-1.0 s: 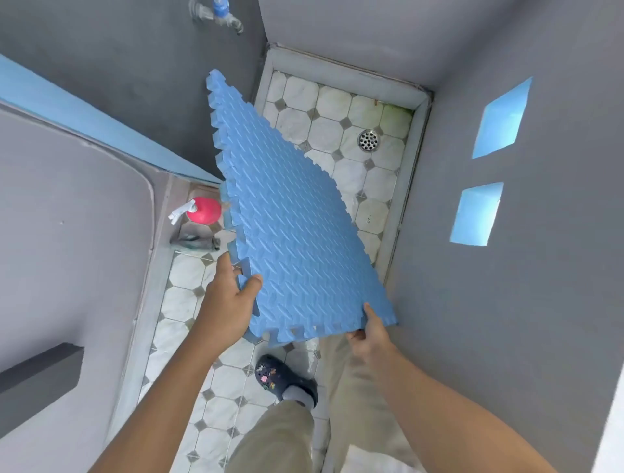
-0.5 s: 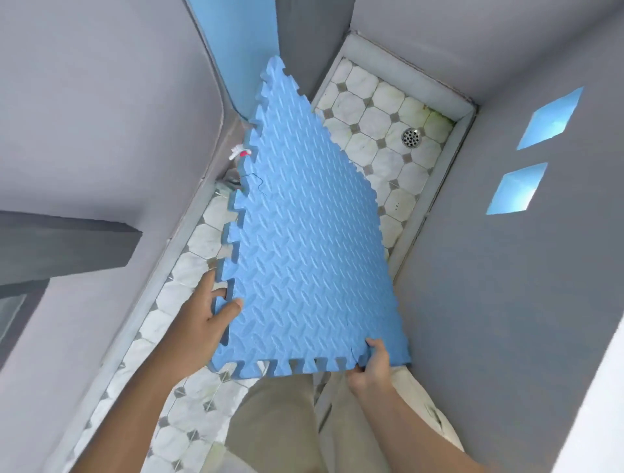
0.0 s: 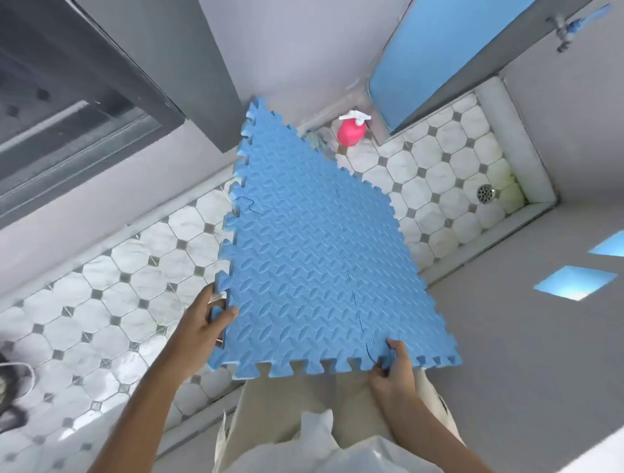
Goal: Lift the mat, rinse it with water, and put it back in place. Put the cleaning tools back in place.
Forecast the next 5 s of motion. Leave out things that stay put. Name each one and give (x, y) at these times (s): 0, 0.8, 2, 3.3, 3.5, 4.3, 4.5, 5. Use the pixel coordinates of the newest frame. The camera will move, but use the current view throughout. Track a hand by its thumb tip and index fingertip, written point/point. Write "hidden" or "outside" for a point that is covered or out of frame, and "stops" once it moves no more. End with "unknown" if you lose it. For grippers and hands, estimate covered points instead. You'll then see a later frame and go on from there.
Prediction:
blue foam puzzle mat: (320, 263) (342, 291) (291, 256) (199, 307) stops
left hand: (238, 307)/(242, 288) (244, 357)/(241, 342) (258, 412)/(275, 418) (228, 332)/(232, 341) (242, 277)/(240, 282) (333, 151)/(325, 157) (336, 146)/(318, 155) (327, 144)/(326, 145)
right hand: (380, 350)/(394, 338) (409, 330)/(420, 337) (233, 297)/(241, 274) (239, 278)/(235, 278) (263, 244)/(261, 244) (365, 125)/(366, 110) (362, 127)/(361, 110) (359, 123)/(363, 125)

